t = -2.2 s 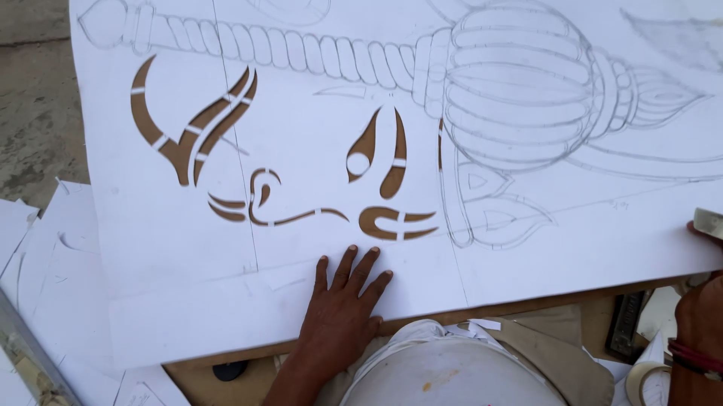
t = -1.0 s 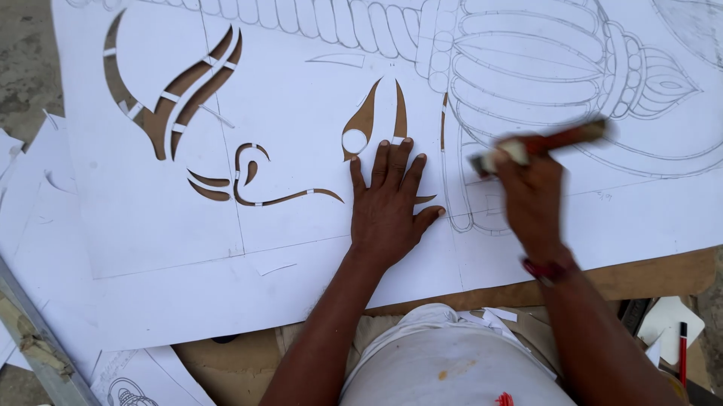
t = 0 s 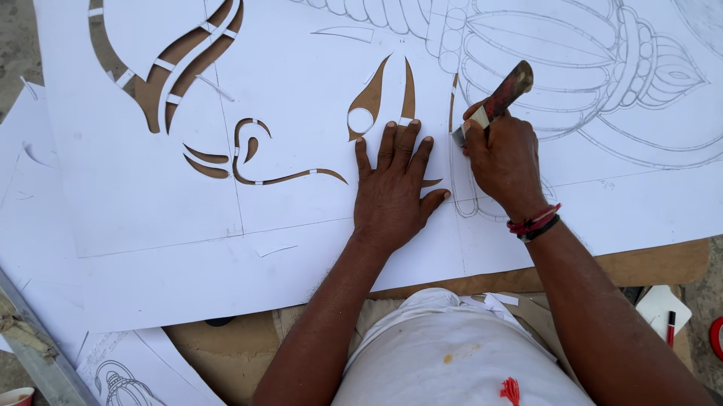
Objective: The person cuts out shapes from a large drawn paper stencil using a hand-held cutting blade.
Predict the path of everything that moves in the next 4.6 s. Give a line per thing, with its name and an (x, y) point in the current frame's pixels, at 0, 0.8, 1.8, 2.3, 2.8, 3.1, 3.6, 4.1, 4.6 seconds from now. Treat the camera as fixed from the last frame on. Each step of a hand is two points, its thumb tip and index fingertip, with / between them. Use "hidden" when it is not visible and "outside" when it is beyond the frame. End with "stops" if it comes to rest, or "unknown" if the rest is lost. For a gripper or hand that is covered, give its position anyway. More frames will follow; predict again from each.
cutting knife with red-brown handle: (495, 104) (534, 144) (493, 109) (456, 101) (533, 79) (513, 89) (505, 88) (497, 86) (542, 171)
left hand: (445, 195)/(426, 138) (434, 194)/(423, 142) (430, 178)/(419, 135) (430, 177)/(416, 132) stops
right hand: (471, 119)/(465, 120) (492, 145)/(483, 141) (463, 122)/(458, 121) (454, 121)/(449, 115) (482, 106)/(473, 102) (475, 107)/(469, 108) (472, 106)/(466, 107) (466, 106)/(462, 106) (495, 174)/(488, 165)

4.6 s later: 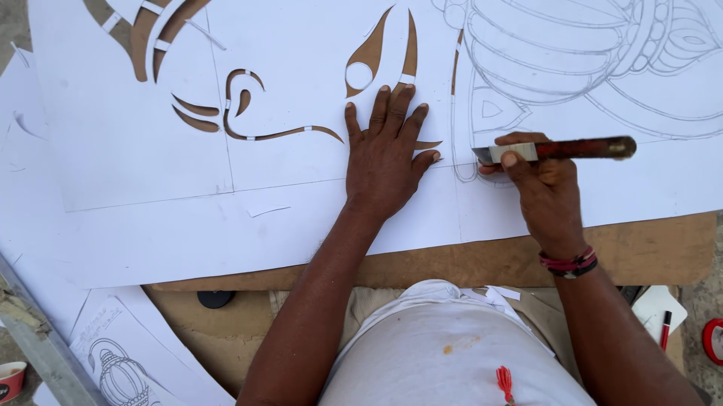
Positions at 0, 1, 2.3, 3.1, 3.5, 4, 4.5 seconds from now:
cutting knife with red-brown handle: (554, 150) (504, 131) (472, 130) (505, 135) (494, 139) (458, 134) (492, 157)
left hand: (436, 156)/(422, 108) (423, 148)/(420, 107) stops
right hand: (505, 153)/(497, 144) (471, 143)/(464, 138) (465, 141)/(455, 134) (473, 150)/(467, 144) (467, 154)/(458, 147) (455, 150)/(448, 147) (469, 154)/(460, 144)

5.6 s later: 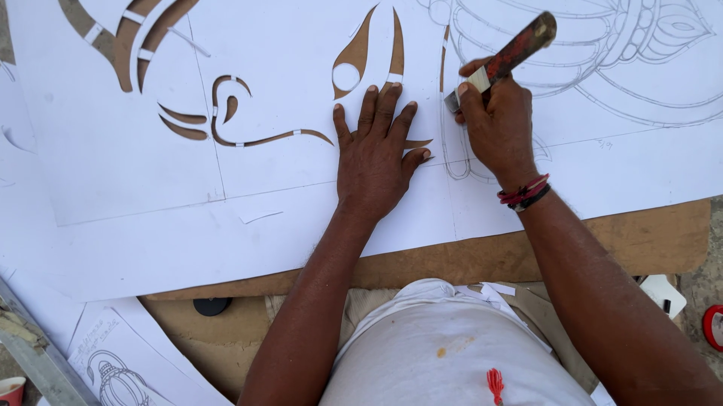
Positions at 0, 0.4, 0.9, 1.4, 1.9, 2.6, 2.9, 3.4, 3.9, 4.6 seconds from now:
cutting knife with red-brown handle: (503, 62) (506, 64) (499, 61) (499, 67) (498, 87) (494, 110) (493, 112) (508, 69) (504, 68) (493, 75)
right hand: (468, 83)/(464, 80) (468, 82)/(465, 83) (466, 83)/(461, 81) (467, 91)/(461, 90) (464, 108)/(460, 108) (464, 129)/(459, 130) (465, 134)/(459, 133) (469, 86)/(463, 87) (464, 86)/(460, 87) (458, 97)/(457, 102)

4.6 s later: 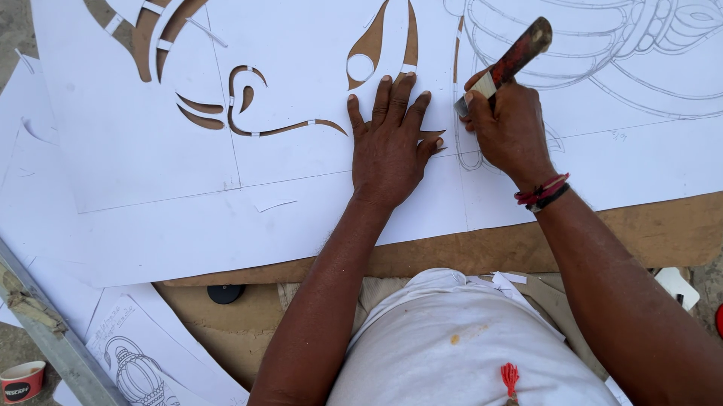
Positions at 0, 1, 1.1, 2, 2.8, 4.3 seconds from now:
cutting knife with red-brown handle: (505, 67) (507, 90) (507, 91) (509, 106) (509, 58) (515, 62)
left hand: (437, 142)/(424, 95) (446, 130)/(431, 92) stops
right hand: (470, 89)/(469, 94) (473, 111)/(469, 114) (472, 113)/(468, 117) (477, 126)/(473, 128) (472, 87)/(468, 93) (477, 82)/(473, 85)

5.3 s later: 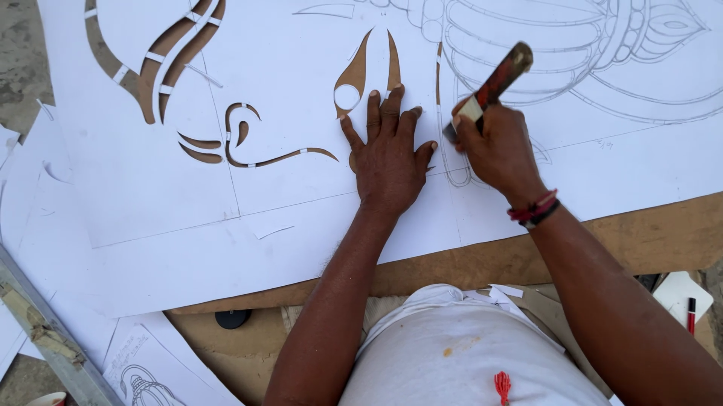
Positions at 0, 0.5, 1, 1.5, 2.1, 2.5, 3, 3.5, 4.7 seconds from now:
cutting knife with red-brown handle: (489, 92) (485, 111) (495, 112) (523, 126) (646, 160) outside (716, 180) (694, 208) (478, 103)
large white paper stencil sheet: (419, 65) (419, 65) (419, 65) (419, 65) (419, 65) (434, 65) (422, 61) (401, 61) (389, 53)
left hand: (431, 146)/(415, 114) (430, 146)/(416, 114) (431, 145)/(419, 106) (430, 156)/(435, 128) (452, 217)/(442, 174) (460, 239)/(449, 186) (431, 246)/(437, 206) (400, 214)/(380, 171) (420, 223)/(384, 155)
right hand: (458, 115)/(455, 120) (460, 137)/(459, 147) (462, 135)/(457, 139) (480, 138)/(471, 136) (591, 161)/(580, 159) (719, 157)/(713, 153) (722, 169)/(708, 158) (693, 224)/(682, 222) (442, 121)/(439, 117)

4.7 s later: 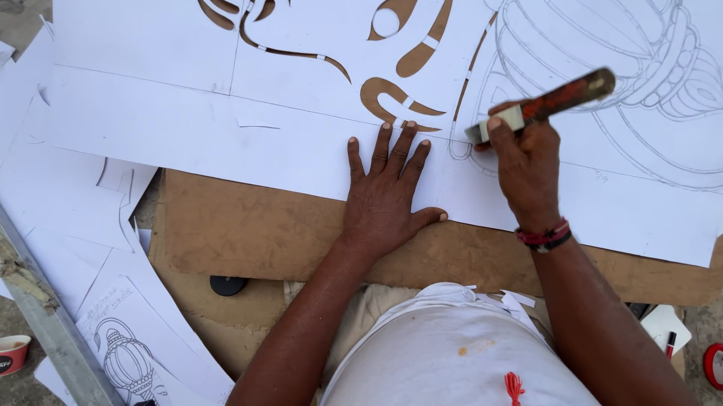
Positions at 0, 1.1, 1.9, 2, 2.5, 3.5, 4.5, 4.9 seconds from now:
cutting knife with red-brown handle: (540, 107) (579, 135) (541, 141) (532, 137) (524, 133) (509, 131) (526, 138) (519, 135)
right hand: (499, 118)/(494, 114) (531, 142)/(521, 144) (498, 150)/(492, 146) (489, 149)/(483, 147) (482, 146)/(477, 143) stops

